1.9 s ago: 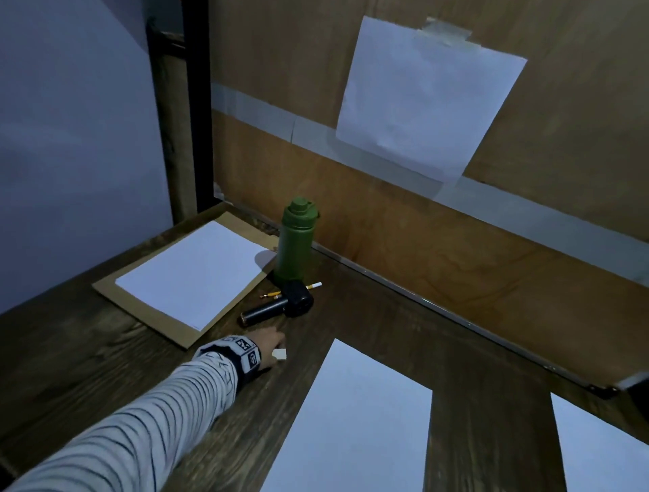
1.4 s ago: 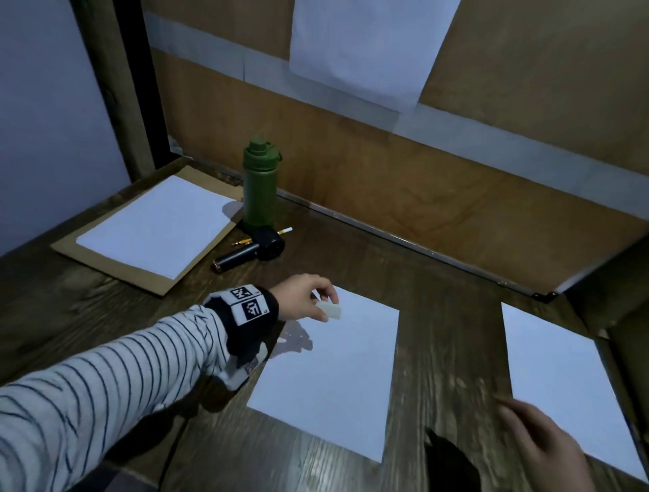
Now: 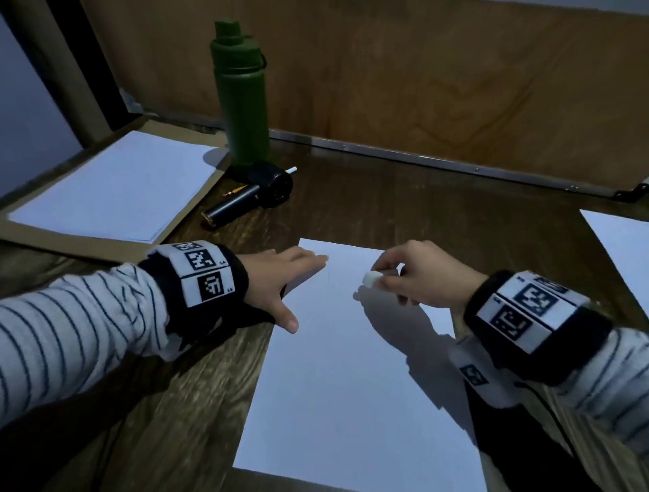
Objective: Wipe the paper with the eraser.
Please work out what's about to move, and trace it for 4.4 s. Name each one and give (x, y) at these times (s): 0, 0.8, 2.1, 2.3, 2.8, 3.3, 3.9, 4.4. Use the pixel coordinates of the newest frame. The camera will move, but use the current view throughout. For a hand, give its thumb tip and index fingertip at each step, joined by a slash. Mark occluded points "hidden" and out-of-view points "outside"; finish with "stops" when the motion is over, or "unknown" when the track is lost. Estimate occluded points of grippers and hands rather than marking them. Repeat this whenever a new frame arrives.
small white eraser: (373, 280) (327, 379) (345, 361) (356, 323) (354, 293) (340, 318) (340, 305) (360, 294)
white paper sheet: (360, 355) (360, 355) (315, 410) (324, 403) (345, 388) stops
left hand: (302, 330)/(326, 257) (298, 378)/(324, 283) (305, 331)/(332, 289) (301, 384)/(329, 289) (305, 385)/(329, 299) (298, 382)/(335, 285) stops
right hand: (371, 274)/(372, 282) (313, 387)/(317, 388) (337, 354)/(377, 370) (345, 320)/(367, 340) (357, 284)/(368, 308) (342, 306)/(361, 326) (343, 296)/(357, 316) (361, 289)/(364, 305)

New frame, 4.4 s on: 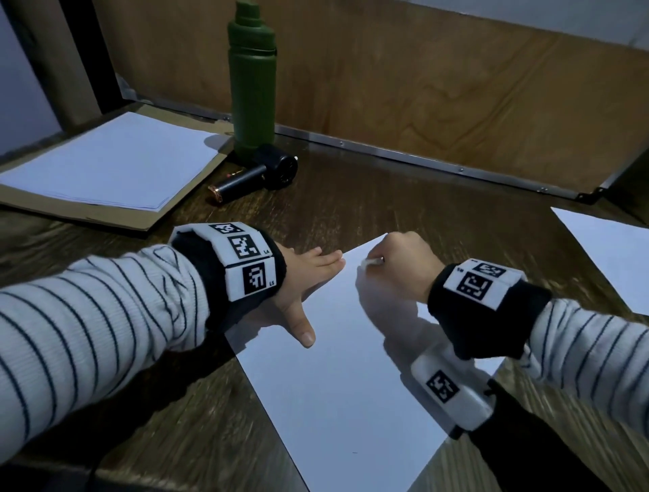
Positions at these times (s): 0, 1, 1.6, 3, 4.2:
small white eraser: (371, 263) (332, 315) (344, 294) (344, 296) (358, 274)
right hand: (372, 258)/(375, 273) (325, 309)/(353, 324) (343, 288)/(367, 302) (345, 290)/(369, 308) (356, 267)/(379, 287)

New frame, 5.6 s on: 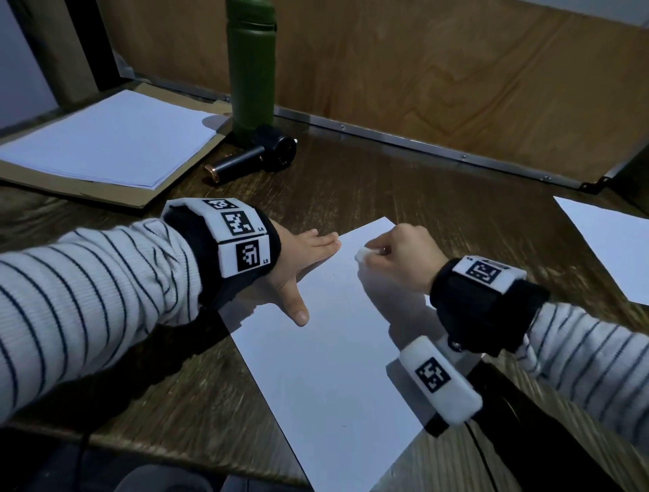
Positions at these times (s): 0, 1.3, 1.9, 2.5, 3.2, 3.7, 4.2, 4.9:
small white eraser: (366, 255) (365, 267) (338, 305) (353, 263) (346, 298) (348, 309) (354, 323) (374, 264)
left hand: (309, 326)/(336, 238) (319, 334)/(349, 245) (320, 334)/(349, 246) (327, 341)/(353, 227) (320, 335)/(351, 246) (321, 335)/(351, 246) (324, 336)/(351, 246) (321, 342)/(353, 244)
right hand: (370, 251)/(387, 275) (364, 263)/(385, 283) (331, 301)/(345, 323) (352, 259)/(347, 277) (340, 294)/(353, 308) (342, 309)/(356, 323) (343, 323)/(353, 334) (369, 261)/(378, 279)

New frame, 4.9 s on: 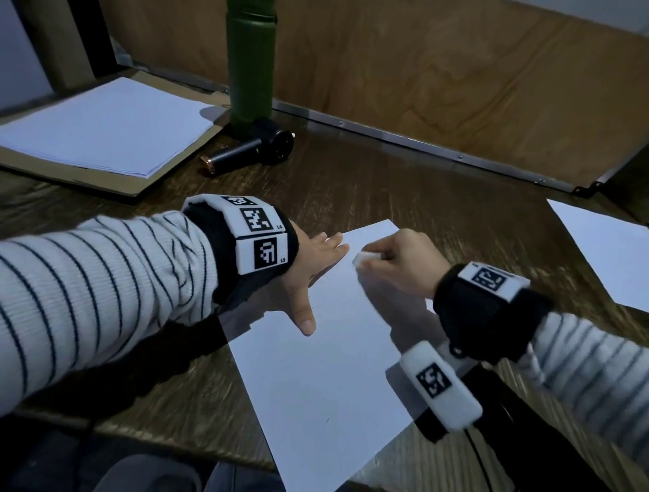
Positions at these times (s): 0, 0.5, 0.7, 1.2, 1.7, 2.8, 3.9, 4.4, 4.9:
small white eraser: (366, 259) (368, 258) (349, 295) (356, 283) (356, 288) (344, 298) (374, 261) (374, 261) (372, 271)
right hand: (362, 256)/(370, 274) (367, 257)/(368, 277) (338, 296)/(344, 312) (346, 281)/(353, 297) (348, 286)/(350, 308) (334, 296)/(340, 308) (366, 259)/(367, 276) (366, 258)/(360, 258) (365, 268)/(363, 278)

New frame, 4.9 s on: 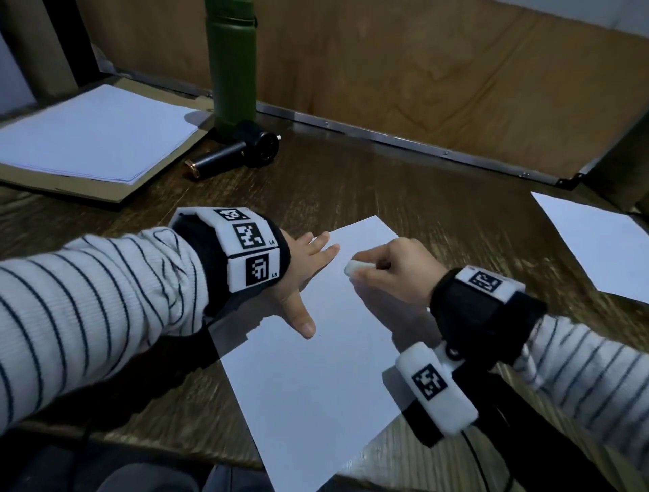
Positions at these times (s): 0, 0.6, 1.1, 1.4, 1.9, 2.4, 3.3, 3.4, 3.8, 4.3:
small white eraser: (358, 268) (362, 308) (346, 283) (350, 267) (357, 260) (358, 255) (389, 249) (385, 241) (358, 269) (361, 263)
left hand: (309, 337)/(336, 241) (310, 335)/(335, 239) (311, 336)/(336, 241) (310, 340)/(336, 241) (311, 336)/(336, 240) (311, 340)/(335, 240) (344, 295)/(345, 251) (347, 290)/(357, 240) (343, 304)/(363, 231) (343, 304)/(362, 228)
right hand: (351, 265)/(350, 275) (350, 317)/(342, 318) (337, 282)/(335, 293) (349, 264)/(355, 285) (355, 261)/(358, 287) (359, 254)/(361, 279) (387, 244)/(386, 259) (384, 235)/(389, 255) (350, 265)/(374, 282) (357, 260)/(384, 275)

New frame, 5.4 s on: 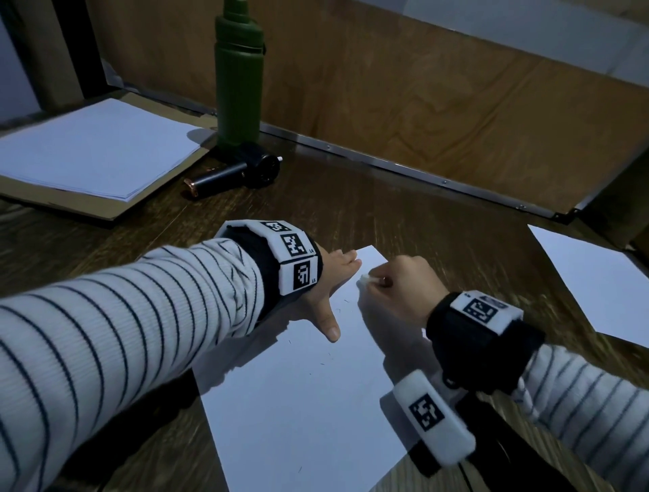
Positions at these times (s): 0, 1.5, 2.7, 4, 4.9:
small white eraser: (368, 281) (371, 294) (347, 305) (387, 273) (382, 279)
left hand: (335, 338)/(359, 256) (337, 341)/(360, 257) (337, 342)/(361, 258) (351, 338)/(367, 260) (350, 338)/(367, 262)
right hand: (365, 277)/(389, 299) (366, 292)/(397, 309) (343, 305)/(367, 326) (380, 268)/(396, 285) (375, 274)/(400, 294)

